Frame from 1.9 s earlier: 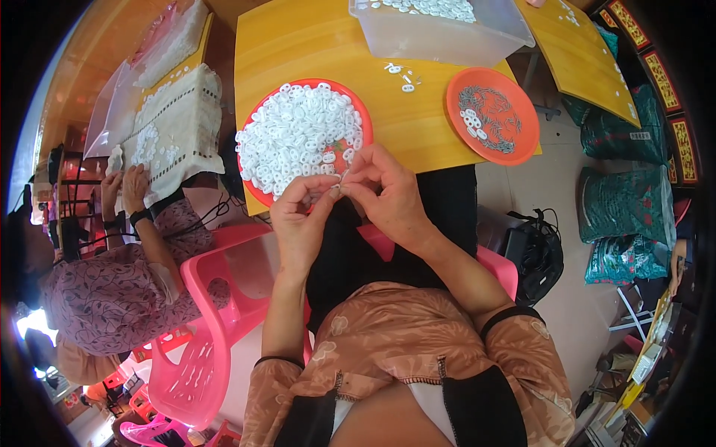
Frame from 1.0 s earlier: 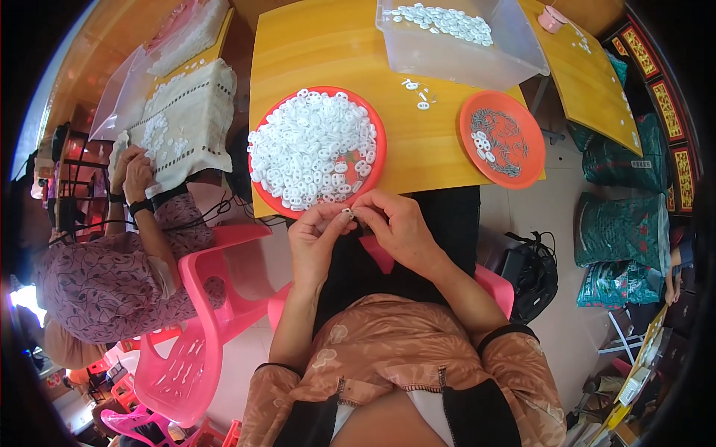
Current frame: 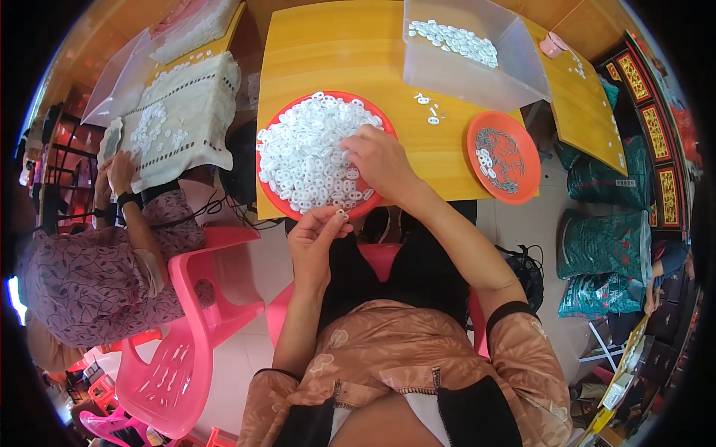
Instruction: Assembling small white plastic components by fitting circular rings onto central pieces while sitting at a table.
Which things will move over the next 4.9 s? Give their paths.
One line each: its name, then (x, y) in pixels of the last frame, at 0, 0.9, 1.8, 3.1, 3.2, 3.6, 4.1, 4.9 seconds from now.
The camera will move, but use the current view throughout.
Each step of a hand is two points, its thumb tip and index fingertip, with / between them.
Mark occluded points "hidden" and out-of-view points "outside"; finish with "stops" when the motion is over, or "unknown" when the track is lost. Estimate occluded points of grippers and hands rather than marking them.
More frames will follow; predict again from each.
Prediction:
small white plastic center piece: (341, 212) (333, 200) (339, 205) hidden hidden hidden hidden hidden
white oval plastic ring: hidden (344, 189) (344, 198) (344, 198) (343, 198) (348, 205) (351, 208) hidden
left hand: (342, 217)/(341, 209) (333, 204)/(332, 196) (339, 210)/(334, 204) (335, 203)/(344, 182) (334, 202)/(345, 182) (340, 209)/(354, 185) (342, 208)/(358, 193) (321, 208)/(331, 194)
right hand: (357, 155)/(352, 147) (358, 191)/(352, 194) (355, 199)/(350, 201) (357, 216)/(363, 204) (354, 215)/(363, 200) (353, 217)/(366, 210) (355, 219)/(363, 204) (415, 157)/(410, 164)

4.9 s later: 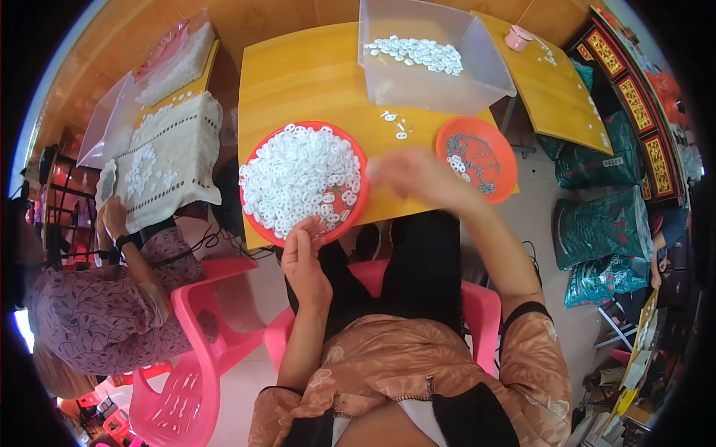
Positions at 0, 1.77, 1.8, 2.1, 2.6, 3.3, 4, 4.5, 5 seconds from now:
small white plastic center piece: hidden (370, 166) (371, 166) (371, 163) (304, 197) (303, 210) (309, 209) (329, 213) (331, 217)
left hand: (302, 232)/(310, 218) (352, 177)/(347, 174) (351, 176)/(346, 174) (348, 177)/(344, 176) (305, 199)/(307, 197) (302, 212)/(303, 207) (308, 213)/(307, 203) (330, 218)/(328, 204) (329, 222)/(328, 211)
right hand: (381, 173)/(379, 180) (374, 166)/(379, 168) (376, 167)/(380, 169) (375, 165)/(380, 167) (342, 149)/(346, 149) (352, 174)/(355, 175) (337, 197)/(333, 190) (351, 210)/(341, 197) (352, 217)/(341, 205)

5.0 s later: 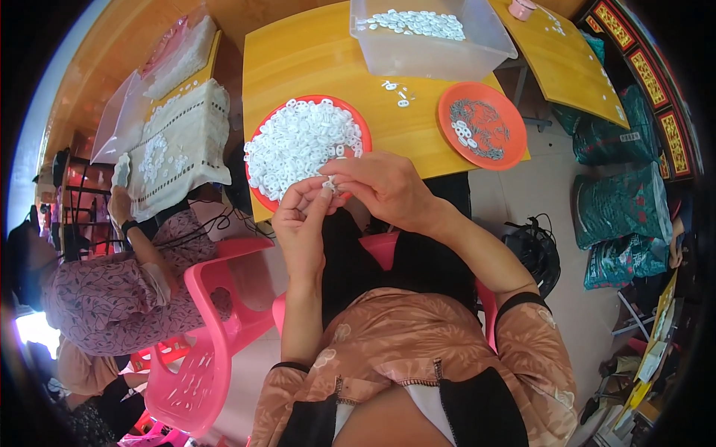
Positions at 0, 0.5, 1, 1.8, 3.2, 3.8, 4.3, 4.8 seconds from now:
small white plastic center piece: (329, 184) (335, 186) (338, 186) (324, 185) (315, 174) hidden hidden hidden
white oval plastic ring: hidden hidden hidden hidden (321, 167) (318, 178) (323, 183) (331, 181)
left hand: (328, 191)/(327, 180) (335, 191)/(333, 181) (340, 193)/(339, 186) (325, 188)/(325, 182) (316, 178)/(312, 171) (320, 187)/(317, 171) (326, 190)/(329, 166) (334, 186)/(338, 167)
right hand: (349, 183)/(337, 171) (351, 184)/(355, 176) (355, 189)/(359, 181) (337, 127)/(342, 122) (335, 168)/(336, 170) (333, 174)/(333, 180) (334, 179)/(335, 186) (344, 178)/(342, 184)

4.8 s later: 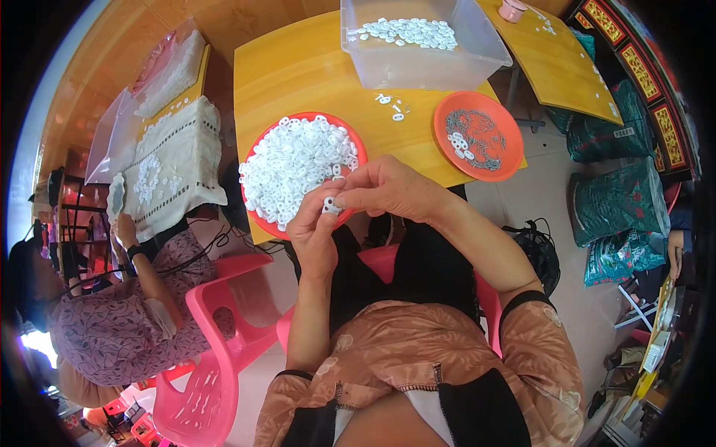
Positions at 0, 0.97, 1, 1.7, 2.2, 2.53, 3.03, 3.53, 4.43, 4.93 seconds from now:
white oval plastic ring: (331, 205) (339, 207) (339, 207) (341, 222) (347, 226) (348, 224) (351, 219) (370, 168) hidden hidden
left hand: (334, 210)/(337, 189) (335, 211)/(342, 192) (336, 211)/(343, 192) (334, 232)/(347, 204) (337, 225)/(356, 205) (336, 223)/(354, 205) (347, 223)/(351, 200) (347, 232)/(345, 208) (342, 231)/(348, 222) (343, 230)/(349, 222)
right hand: (344, 202)/(342, 207) (351, 203)/(355, 215) (350, 203)/(354, 216) (352, 235)/(361, 222) (353, 237)/(361, 224) (353, 237)/(357, 223) (367, 217)/(359, 233) (382, 163)/(382, 182) (365, 162)/(368, 160) (367, 164)/(370, 163)

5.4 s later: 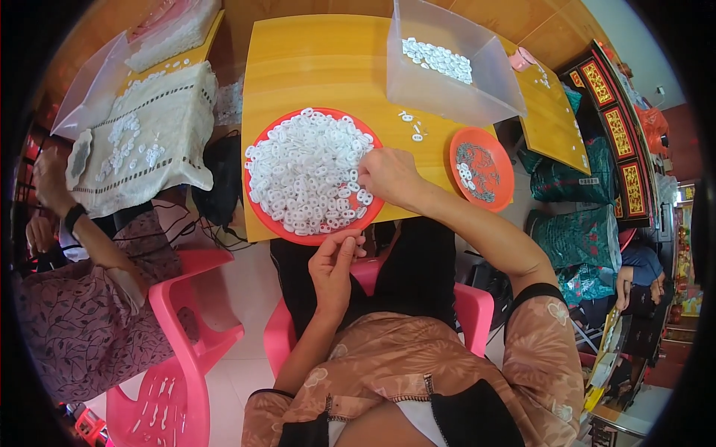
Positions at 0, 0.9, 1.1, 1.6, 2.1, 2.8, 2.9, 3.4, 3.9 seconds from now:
left hand: (354, 240)/(360, 232) (334, 201)/(333, 195) (330, 202)/(330, 196) (334, 189)/(335, 181) (340, 175)/(338, 172) (344, 200)/(344, 195) (346, 201)/(346, 197) (335, 204)/(338, 193) (331, 211)/(326, 196)
right hand: (369, 177)/(372, 176) (363, 177)/(366, 178) (369, 173)/(371, 173) (362, 175)/(361, 175) (377, 193)/(380, 191) (362, 199)/(356, 193) (363, 198)/(359, 191) (367, 204)/(359, 198) (361, 207)/(358, 199)

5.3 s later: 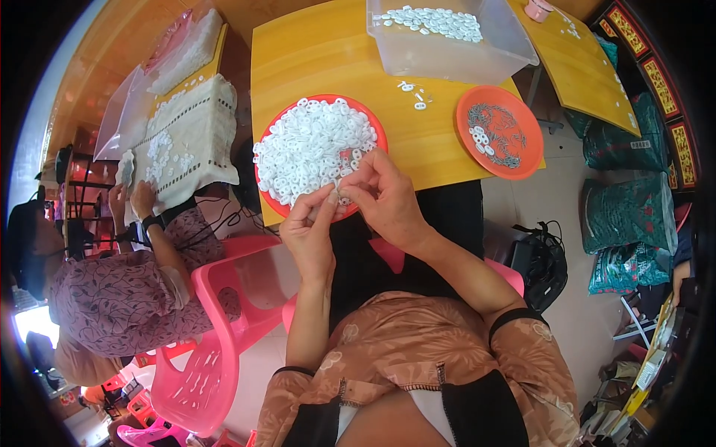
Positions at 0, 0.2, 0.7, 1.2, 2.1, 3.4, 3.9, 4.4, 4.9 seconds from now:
left hand: (336, 196)/(333, 185) (335, 195)/(332, 184) (331, 194)/(326, 181) (337, 194)/(334, 183) (338, 192)/(336, 181) (337, 192)/(334, 181) (339, 191)/(336, 181) (345, 194)/(338, 182) (345, 194)/(354, 172)
right hand: (349, 189)/(365, 176) (352, 190)/(364, 177) (349, 189)/(350, 182) (355, 188)/(356, 186) (361, 135)/(361, 128) (363, 179)/(354, 170) (360, 179)/(353, 167) (363, 183)/(354, 173) (362, 191)/(371, 168)

